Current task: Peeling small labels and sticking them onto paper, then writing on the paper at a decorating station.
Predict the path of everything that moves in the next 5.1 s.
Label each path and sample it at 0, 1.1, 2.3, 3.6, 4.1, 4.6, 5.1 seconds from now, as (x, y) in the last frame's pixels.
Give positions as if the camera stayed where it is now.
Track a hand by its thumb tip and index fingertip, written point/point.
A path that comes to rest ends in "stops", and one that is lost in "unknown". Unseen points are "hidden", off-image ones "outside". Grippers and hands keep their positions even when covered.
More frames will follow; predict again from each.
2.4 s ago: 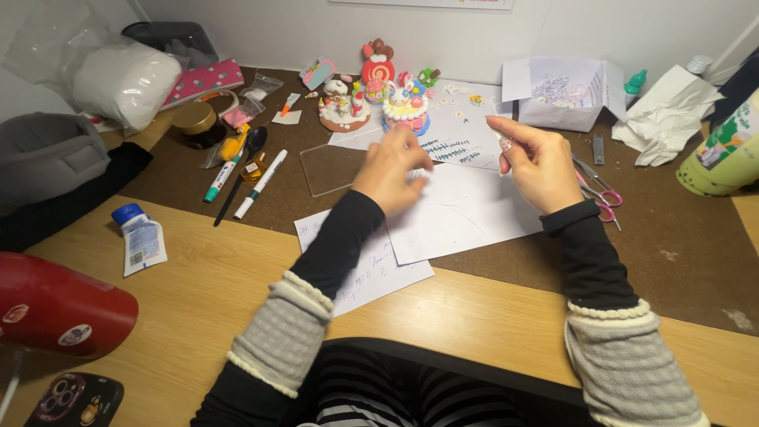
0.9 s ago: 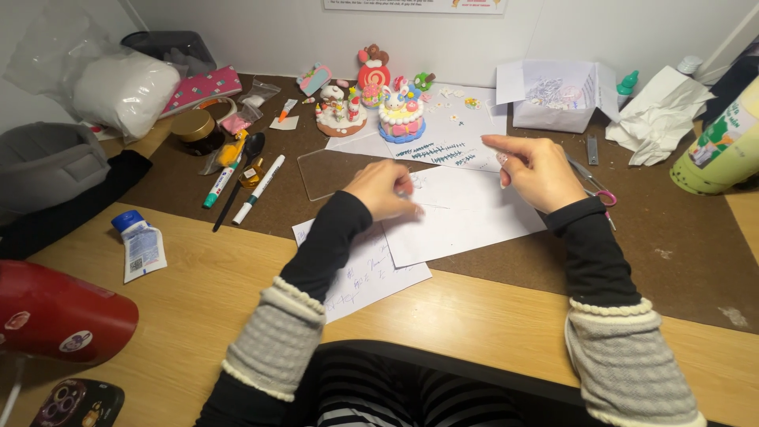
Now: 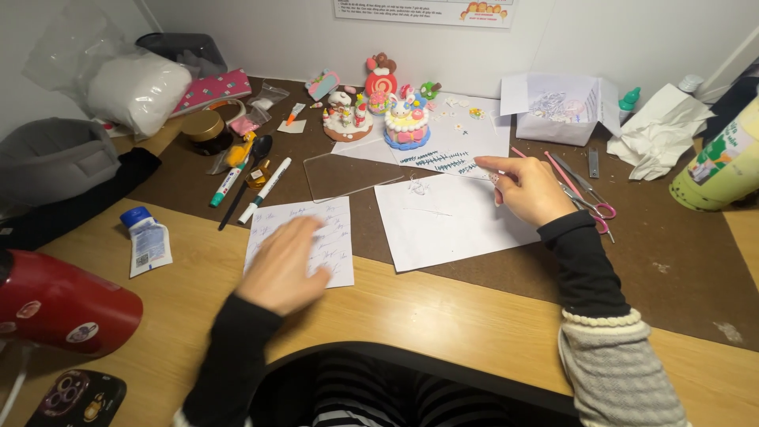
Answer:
white sheet with small sketch: (454, 219) (454, 217) (438, 222) stops
yellow sculpting tool with white tips: hidden hidden hidden (478, 207) (477, 209) (469, 179) (460, 193)
left hand: (326, 271)/(326, 226) (411, 205)/(408, 206) (432, 213)/(432, 210) (432, 179)/(435, 173) (437, 181)/(443, 181) stops
right hand: (502, 181)/(480, 163) (496, 188)/(473, 174) (499, 188)/(474, 171) (460, 186)/(442, 167) (457, 189)/(439, 172) (469, 173)/(453, 154) (458, 190)/(438, 170)

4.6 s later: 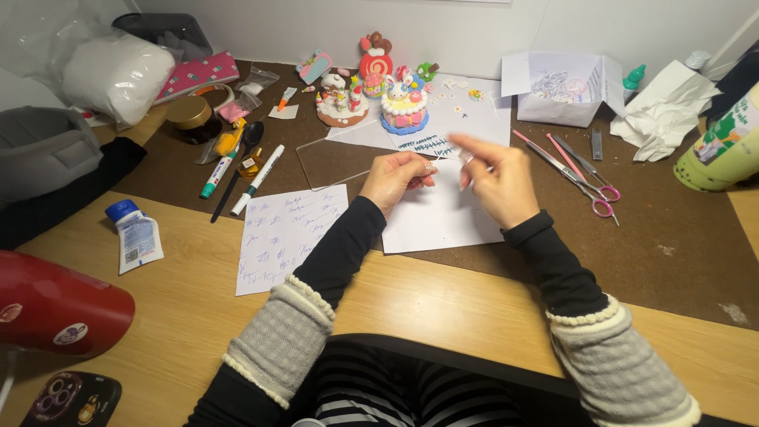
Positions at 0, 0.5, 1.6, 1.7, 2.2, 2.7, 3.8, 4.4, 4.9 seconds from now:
yellow sculpting tool with white tips: (470, 164) (461, 179) hidden hidden (464, 176) (461, 177) hidden hidden hidden
left hand: (430, 168)/(435, 169) (434, 166)/(438, 166) (436, 192)/(432, 198) (436, 185)/(433, 188) (433, 167)/(444, 166) (433, 169)/(439, 168) (433, 174)/(438, 175) (400, 174)/(419, 163) (397, 171)/(410, 161)
right hand: (470, 158)/(453, 138) (459, 176)/(438, 155) (458, 197)/(440, 192) (458, 192)/(441, 188) (462, 170)/(441, 152) (458, 171)/(436, 155) (473, 161)/(448, 143) (461, 182)/(437, 166) (449, 173)/(428, 152)

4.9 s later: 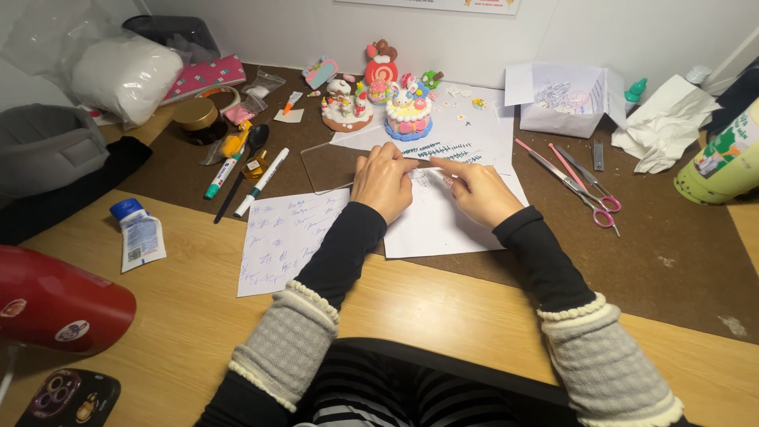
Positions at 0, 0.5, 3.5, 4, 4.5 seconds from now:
left hand: (403, 177)/(416, 167) (411, 179)/(414, 163) (398, 166)/(407, 162) (398, 165)/(407, 160) (373, 153)/(378, 144)
right hand: (454, 180)/(433, 159) (472, 174)/(464, 152) unknown

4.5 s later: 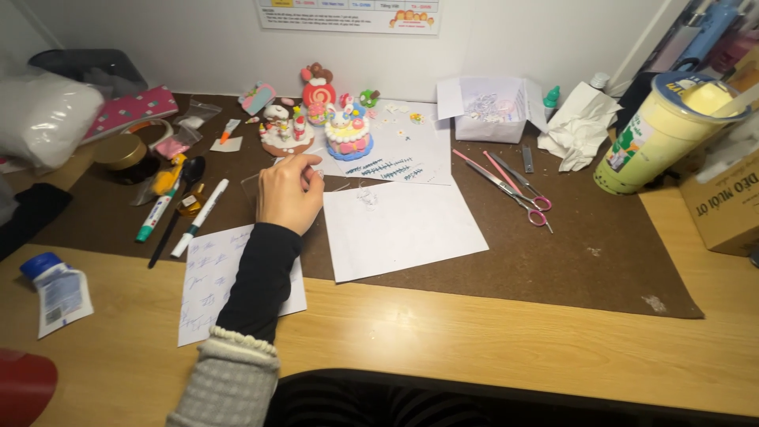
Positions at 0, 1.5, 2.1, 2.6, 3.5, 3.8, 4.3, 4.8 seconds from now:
yellow sculpting tool with white tips: hidden (523, 220) (499, 201) (507, 204) (505, 234) stops
clear acrylic plate: (253, 193) (253, 193) (298, 189) (288, 184) stops
left hand: (315, 176)/(319, 166) (243, 270)/(180, 274) (324, 210)/(289, 164) (279, 206)/(274, 152) (248, 205)/(227, 207) (253, 202)/(235, 205) (248, 191)/(240, 196) (244, 187)/(240, 191)
right hand: (709, 120)/(692, 124) (503, 153)/(507, 178) (499, 199)/(501, 195) (512, 200)/(506, 199) (533, 225)/(542, 214) (530, 225)/(537, 210) (531, 211)/(537, 202) (571, 157)/(568, 140)

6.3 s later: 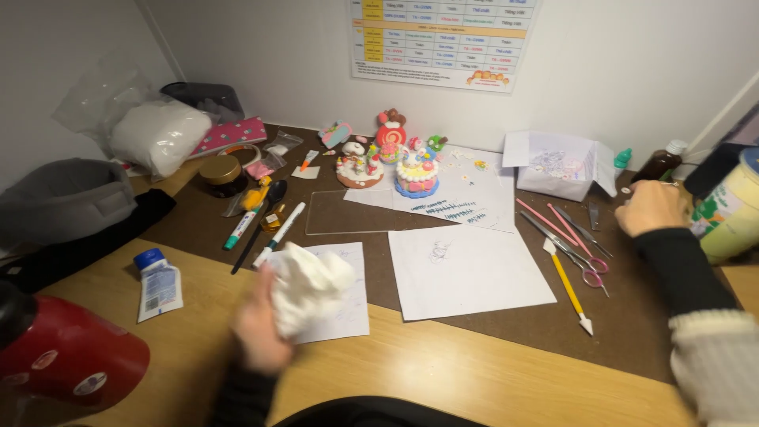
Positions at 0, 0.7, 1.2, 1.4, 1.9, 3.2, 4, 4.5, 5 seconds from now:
crumpled white tissue: (308, 288) (119, 259) (173, 215) stops
metal tweezers: (579, 229) (579, 229) (579, 229) (579, 229) (579, 229) (579, 229) (579, 229) (584, 229) (576, 189)
left hand: (278, 285)/(291, 270) (173, 229)/(145, 226) (247, 172)/(221, 170) (258, 201)/(248, 193) (275, 163)/(264, 126) (281, 179)/(277, 178) (272, 170)/(284, 170) (295, 196)/(294, 193) (340, 183)/(343, 182)
right hand: (626, 208)/(627, 196) (624, 189)/(626, 187) (615, 144)/(605, 135) (583, 161)/(561, 148) (545, 244)/(530, 239) (590, 224)/(581, 216) (594, 235)/(600, 233) (607, 248)/(605, 232) (555, 200)/(557, 195)

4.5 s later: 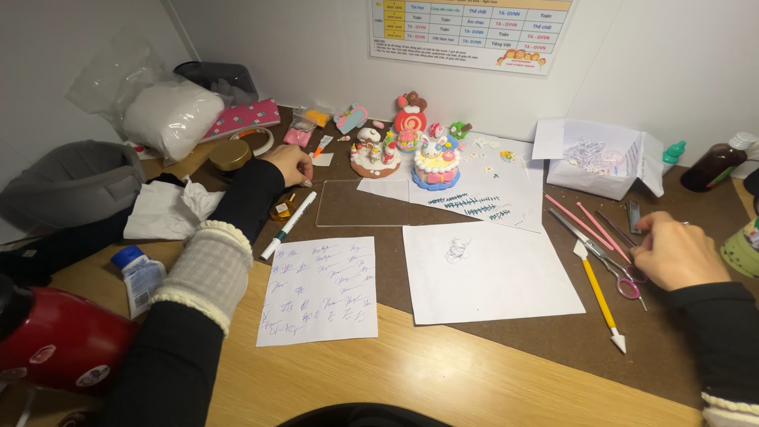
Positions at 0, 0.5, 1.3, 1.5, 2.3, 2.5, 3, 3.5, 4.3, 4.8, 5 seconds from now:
pink-handled scissors: (607, 261) (607, 261) (607, 261) (607, 261) (607, 261) (607, 261) (607, 261) (607, 261) (607, 261) (647, 278) (671, 265)
metal tweezers: (617, 231) (615, 191) (489, 214) (490, 215) (593, 212) (621, 232) (690, 280) hidden hidden hidden hidden
pink sculpting stick: (578, 222) (578, 222) (578, 222) (578, 222) (578, 222) (582, 212) (669, 255) (642, 213) (635, 198) (636, 206) (636, 206)
pink sculpting stick: (601, 230) (601, 230) (601, 230) (601, 230) (601, 230) (589, 218) (684, 270) (649, 223) (640, 203) stops
left hand: (308, 184)/(307, 181) (353, 173)/(356, 172) (434, 219)/(431, 216) (438, 224)/(434, 219) (426, 235)/(420, 233) (420, 233)/(414, 232) (422, 240)/(418, 238) (418, 241)/(414, 242) (419, 246)/(413, 246) (407, 233)/(399, 234) (382, 229)/(381, 232)
right hand: (641, 252)/(640, 234) (586, 200)/(589, 194) (474, 213)/(475, 208) (471, 216)/(475, 210) (588, 228)/(601, 233) (589, 228)/(600, 234) (661, 268)/(693, 265) (627, 206)/(656, 215) (632, 213)/(643, 211) (624, 255)/(646, 262) (666, 255)/(691, 255)

